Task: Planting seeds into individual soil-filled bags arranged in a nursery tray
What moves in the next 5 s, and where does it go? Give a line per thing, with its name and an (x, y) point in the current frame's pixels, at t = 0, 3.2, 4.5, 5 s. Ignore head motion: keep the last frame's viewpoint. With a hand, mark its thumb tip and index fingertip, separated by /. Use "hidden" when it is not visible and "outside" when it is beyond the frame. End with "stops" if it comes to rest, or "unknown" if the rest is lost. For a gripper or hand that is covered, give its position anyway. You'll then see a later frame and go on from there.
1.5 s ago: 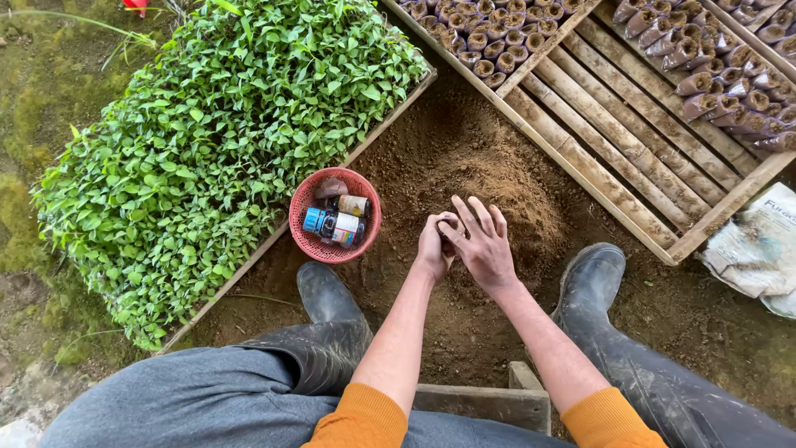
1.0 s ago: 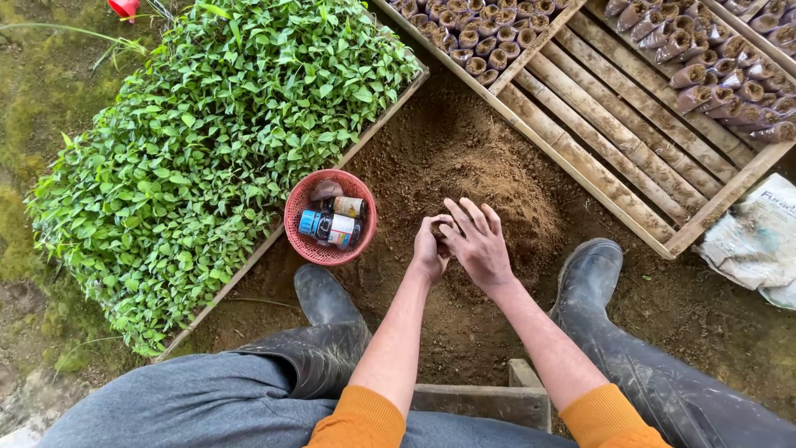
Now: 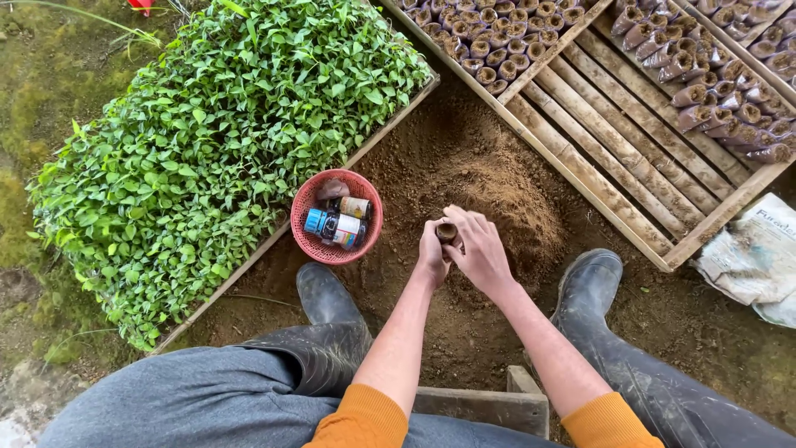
left hand: (442, 214)/(450, 231) (485, 298)/(440, 228) (406, 244)/(406, 241) (392, 280)/(379, 255)
right hand: (445, 245)/(445, 212) (606, 21)/(629, 3) (427, 236)/(417, 221) (332, 241)/(330, 247)

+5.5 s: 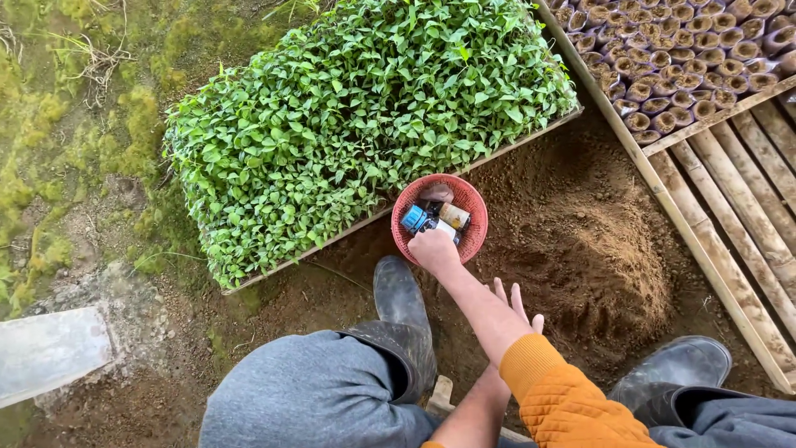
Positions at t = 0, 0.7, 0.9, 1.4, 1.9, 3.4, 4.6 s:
small clear plastic seedling bag: hidden (472, 224) (537, 237) (616, 264) (606, 257) (600, 263) (583, 259)
left hand: (456, 312)/(443, 286) (541, 294)/(520, 273) (553, 277)/(539, 257) (604, 261)/(604, 258) (591, 248)/(596, 265) (573, 244)/(581, 247) (577, 255)/(556, 232)
right hand: (417, 246)/(419, 254) (470, 226)/(475, 221) (535, 237)/(540, 225) (598, 274)/(615, 244) (615, 253)/(625, 236) (606, 254)/(607, 253) (570, 257)/(582, 237)

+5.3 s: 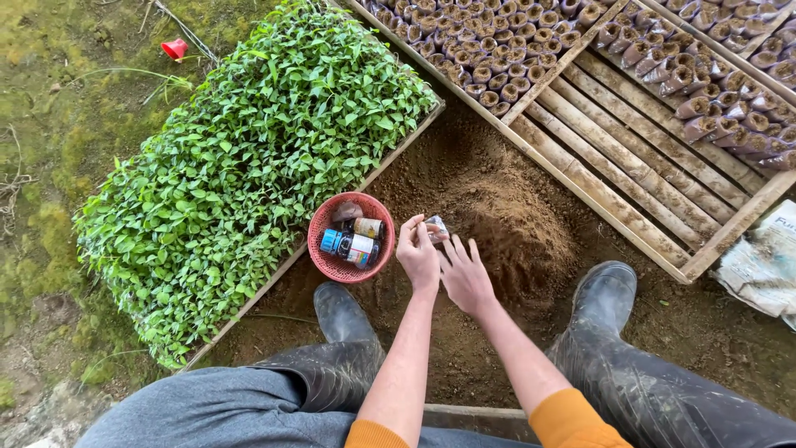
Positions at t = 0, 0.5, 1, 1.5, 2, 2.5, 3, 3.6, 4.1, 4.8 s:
small clear plastic seedling bag: (435, 230) (451, 228) (468, 262) (458, 254) (457, 259) (461, 253) (439, 257) (457, 258) (440, 263) (439, 260)
left hand: (421, 224)/(424, 217) (437, 222)/(444, 214) (480, 259)/(482, 254) (481, 272)/(471, 274) (478, 283)/(471, 279) (480, 278)/(471, 278) (457, 283)/(452, 281) (473, 284)/(466, 283) (459, 291)/(450, 281) (462, 287)/(450, 279)
right hand: (443, 272)/(441, 251) (465, 273)/(460, 262) (481, 232)/(479, 225) (507, 227)/(506, 216) (498, 268)/(493, 256) (509, 245)/(504, 235) (473, 274)/(477, 258) (487, 260)/(474, 242) (466, 250)/(454, 249) (463, 258)/(456, 255)

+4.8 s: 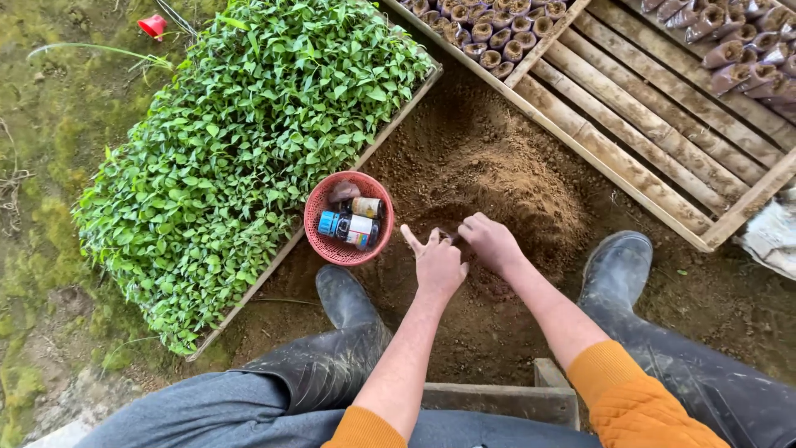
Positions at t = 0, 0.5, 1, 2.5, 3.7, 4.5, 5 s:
left hand: (468, 265)/(456, 256) (481, 259)/(470, 247) (472, 264)/(460, 258) (470, 262)/(465, 247) (471, 261)/(465, 253) stops
right hand: (470, 233)/(462, 230) (480, 228)/(466, 208) (481, 235)/(475, 232) (487, 238)/(463, 232) (481, 258)/(480, 239) (474, 238)/(461, 217) (470, 224)/(463, 213)

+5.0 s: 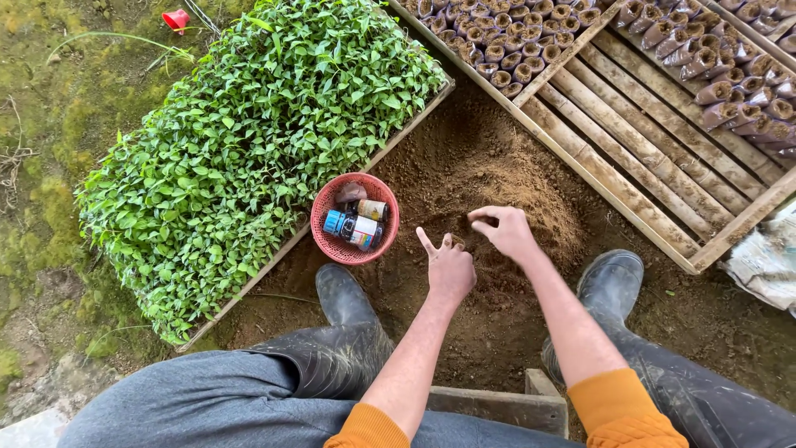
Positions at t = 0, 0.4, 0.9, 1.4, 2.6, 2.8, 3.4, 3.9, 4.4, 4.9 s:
small clear plastic seedling bag: (456, 243) (458, 244) (458, 243) (445, 247) (437, 239) (441, 244) (446, 247) (472, 241) (466, 246) (445, 233)
left hand: (467, 268)/(464, 262) (472, 268)/(466, 264) (468, 270)/(467, 257) (462, 268)/(458, 263) (446, 258)/(450, 257) (449, 264)/(452, 262) (455, 268)/(456, 266) (476, 265)/(477, 255) (457, 244)/(464, 247) (432, 219)/(447, 228)
right hand: (474, 233)/(468, 222) (480, 265)/(484, 252) (473, 248)/(468, 232) (468, 256)/(457, 244) (467, 265)/(478, 268) (467, 256)/(473, 259) (475, 251)/(468, 246) (489, 242)/(470, 239) (480, 240)/(480, 238) (457, 233)/(455, 229)

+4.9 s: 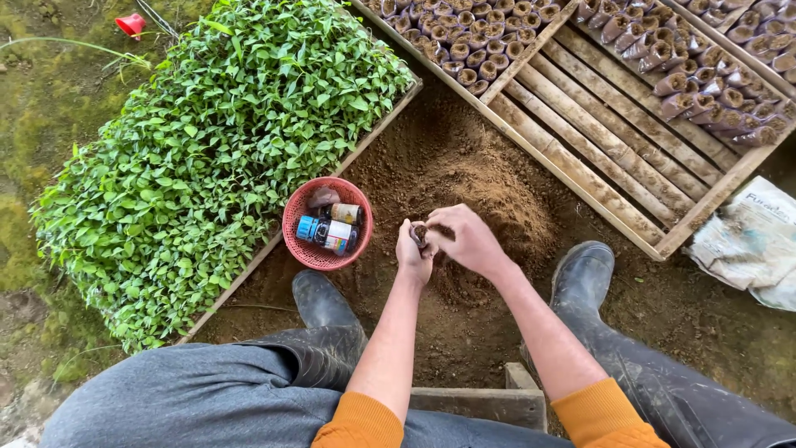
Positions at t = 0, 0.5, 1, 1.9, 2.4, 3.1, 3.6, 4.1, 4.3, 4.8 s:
small clear plastic seedling bag: (419, 233) (391, 246) (412, 245) (440, 233) (443, 226) stops
left hand: (405, 219)/(421, 228) (383, 228)/(394, 235) (408, 228)/(419, 237) (439, 216)/(451, 225) (438, 206)/(453, 214) (440, 202)/(451, 218) (440, 195)/(450, 217) (435, 196)/(447, 215) (438, 196)/(446, 215) (442, 199)/(450, 212)
right hand: (429, 234)/(427, 229) (414, 290)/(403, 273) (457, 241)/(449, 237) (454, 237)/(437, 225) (449, 233)/(444, 221) (444, 231)/(448, 225) (444, 231)/(449, 223) (444, 227)/(448, 215) (445, 227)/(447, 221) (445, 233)/(447, 222)

